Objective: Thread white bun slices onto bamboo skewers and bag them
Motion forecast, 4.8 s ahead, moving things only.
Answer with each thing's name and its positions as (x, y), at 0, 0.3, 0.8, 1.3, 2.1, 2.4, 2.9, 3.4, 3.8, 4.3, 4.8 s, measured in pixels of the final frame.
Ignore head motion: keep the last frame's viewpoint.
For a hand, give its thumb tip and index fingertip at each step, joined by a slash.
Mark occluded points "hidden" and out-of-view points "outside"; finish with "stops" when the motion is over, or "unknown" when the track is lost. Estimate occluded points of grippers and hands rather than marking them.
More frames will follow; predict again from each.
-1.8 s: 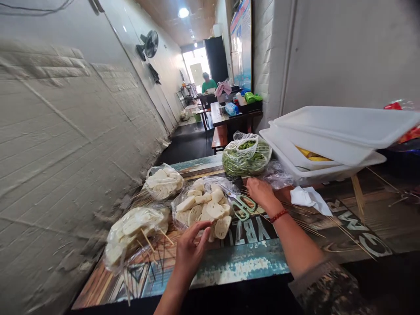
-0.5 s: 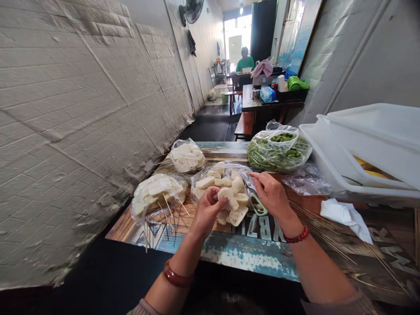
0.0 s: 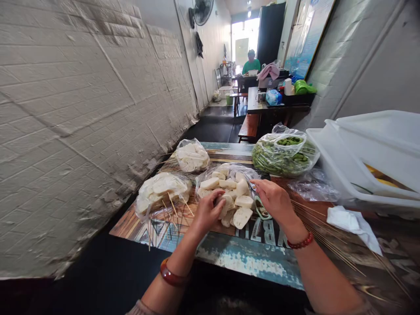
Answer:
bamboo skewer: hidden hidden hidden hidden (259, 231) (253, 242) (238, 261) (225, 265) (228, 262) (229, 263) (230, 266)
white bun slice: (227, 220) (227, 220) (227, 220) (231, 220) (236, 222) (220, 234) (214, 234) (211, 235) (211, 234) (212, 235) (216, 239)
left hand: (225, 202)/(226, 196) (228, 206)/(229, 199) (220, 191)/(222, 186) (226, 219)/(227, 219) (225, 228)/(229, 216) (221, 234)/(227, 229) (210, 230)/(216, 225) (208, 230)/(214, 225) (207, 230)/(213, 225) (211, 234)/(217, 227) (212, 247)/(218, 230)
right hand: (258, 187)/(250, 183) (256, 188)/(249, 184) (260, 186)/(252, 179) (256, 190)/(254, 189) (244, 226)/(242, 215) (245, 244)/(238, 225) (239, 276)/(229, 258) (231, 281)/(221, 259) (233, 278)/(223, 256) (234, 277)/(224, 257) (233, 276)/(223, 264)

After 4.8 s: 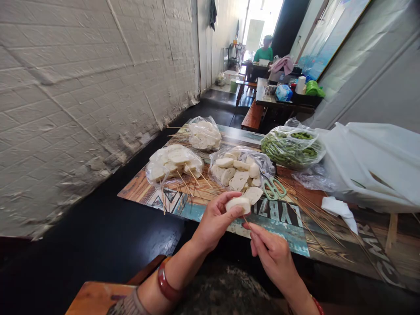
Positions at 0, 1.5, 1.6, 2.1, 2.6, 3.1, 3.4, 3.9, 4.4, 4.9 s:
bamboo skewer: (249, 227) (250, 236) (251, 236) (251, 239) (250, 235) (250, 235) (250, 235) (250, 234) (258, 230) (283, 180)
white bun slice: (238, 206) (244, 218) (244, 218) (246, 220) (243, 219) (243, 219) (243, 219) (243, 219) (247, 208) (276, 155)
left hand: (244, 207)/(243, 197) (251, 219)/(257, 219) (251, 220)/(257, 219) (254, 220)/(262, 224) (249, 220)/(256, 219) (249, 220)/(256, 219) (249, 218)/(257, 221) (251, 218)/(259, 222) (245, 208)/(244, 198) (246, 196)/(244, 191)
right hand: (254, 234)/(242, 226) (255, 238)/(244, 240) (255, 237)/(244, 239) (255, 237)/(250, 250) (254, 241)/(245, 249) (252, 242)/(239, 231) (251, 238)/(239, 239) (248, 232)/(245, 247) (256, 226)/(248, 226) (279, 167)/(272, 170)

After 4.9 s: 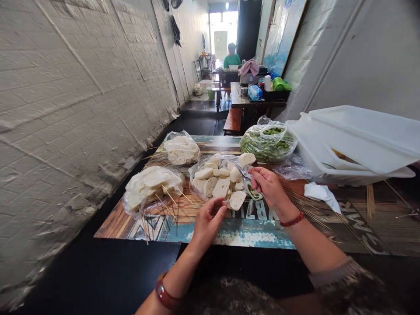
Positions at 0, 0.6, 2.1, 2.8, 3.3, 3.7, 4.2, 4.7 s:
bamboo skewer: (259, 182) (259, 178) (249, 199) (248, 199) (248, 199) (247, 200) (243, 200) (241, 205)
white bun slice: (247, 159) (248, 159) (227, 189) (226, 189) (227, 189) (227, 191) (227, 192) (227, 197)
white bun slice: (237, 199) (236, 196) (210, 177) (210, 176) (213, 178) (215, 181) (215, 183) (214, 187)
left hand: (227, 207)/(226, 201) (237, 198)/(237, 194) (213, 176)/(209, 174) (213, 176)/(209, 174) (216, 178)/(210, 176) (219, 181)/(214, 178) (213, 179)/(211, 175) (214, 184)/(220, 179)
right hand: (251, 171)/(248, 174) (253, 169)/(249, 172) (240, 199)/(236, 203) (239, 199)/(236, 204) (239, 199)/(236, 205) (238, 200)/(236, 206) (236, 200)/(234, 206) (234, 205)/(233, 211)

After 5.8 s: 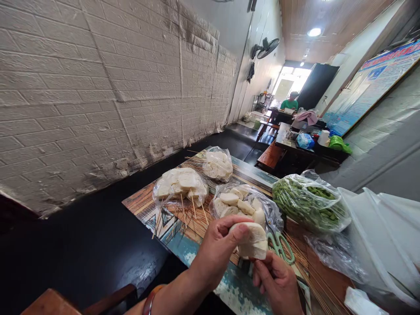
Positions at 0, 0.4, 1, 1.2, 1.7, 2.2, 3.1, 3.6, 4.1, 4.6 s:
bamboo skewer: hidden hidden hidden hidden (264, 260) (270, 260) (325, 263) (325, 252) (320, 246) (308, 242)
white bun slice: (255, 249) (257, 252) (261, 256) (260, 256) (249, 236) (253, 235) (320, 223) (316, 221) (312, 220) (300, 221)
white bun slice: (250, 234) (253, 236) (257, 240) (256, 241) (244, 219) (246, 217) (316, 205) (308, 204) (304, 204) (292, 205)
thick white bun slice: hidden hidden hidden hidden hidden hidden (270, 216) (268, 209) (266, 201) (260, 199)
left hand: (251, 227)/(255, 225) (257, 232)/(258, 229) (261, 238)/(263, 234) (261, 238)/(263, 234) (244, 210)/(246, 209) (256, 218)/(258, 219) (258, 232)/(257, 229) (268, 219)/(263, 211) (267, 205)/(262, 193) (260, 202)/(252, 191)
right hand: (254, 258)/(252, 276) (257, 261)/(253, 277) (259, 263)/(256, 278) (258, 263)/(257, 280) (253, 253)/(246, 256) (256, 248)/(255, 264) (314, 228)/(306, 230) (309, 226)/(298, 228) (306, 227)/(295, 229) (294, 227)/(285, 229)

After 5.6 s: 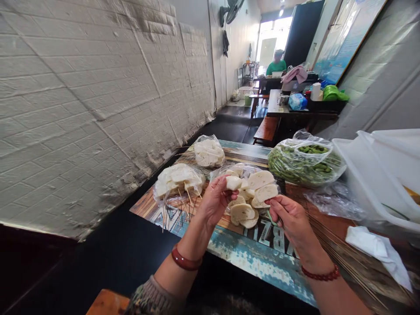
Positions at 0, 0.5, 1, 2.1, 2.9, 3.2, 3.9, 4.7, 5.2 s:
bamboo skewer: (276, 211) (266, 216) (277, 228) stops
white bun slice: (266, 193) (251, 197) stops
white bun slice: (261, 180) (248, 187) (245, 190) stops
thick white bun slice: (233, 183) (227, 189) (230, 205) (230, 188) (236, 175) (234, 175) (240, 176) stops
green-handled scissors: (280, 207) (280, 207) (276, 207) (277, 193) (275, 205) (274, 204) (274, 208) stops
left hand: (228, 178)/(230, 178) (229, 194)/(226, 185) (232, 208)/(229, 194) (228, 196)/(227, 179) (236, 181)/(233, 170) (233, 176)/(230, 173) (236, 181)/(230, 170) (239, 183)/(233, 174) (240, 184)/(234, 177)
right hand: (269, 200)/(264, 203) (254, 205)/(251, 213) (279, 206)/(277, 201) (272, 205)/(269, 183) (270, 218)/(264, 191) (269, 219)/(263, 192) (269, 226)/(262, 193) (268, 227)/(261, 195) (266, 220)/(259, 199)

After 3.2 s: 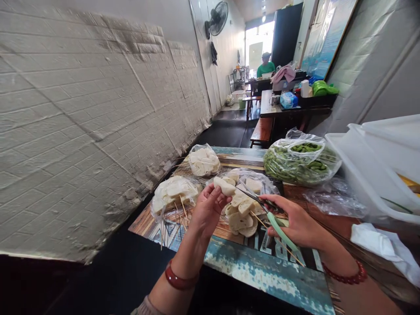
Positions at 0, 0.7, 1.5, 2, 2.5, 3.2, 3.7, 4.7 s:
thick white bun slice: (224, 186) (229, 186) (233, 188) (231, 188) (228, 184) (240, 190) stops
left hand: (223, 187)/(222, 183) (227, 192)/(221, 181) (231, 193)/(225, 184) (232, 194)/(226, 187) (230, 191)/(224, 185) (241, 195)/(236, 188) (243, 193)/(238, 190) (242, 190)/(237, 189)
right hand: (266, 227)/(258, 199) (267, 235)/(257, 200) (266, 236)/(256, 202) (264, 229)/(255, 206) (263, 224)/(256, 206) (264, 226)/(256, 198) (260, 221)/(255, 204) (258, 219)/(254, 201)

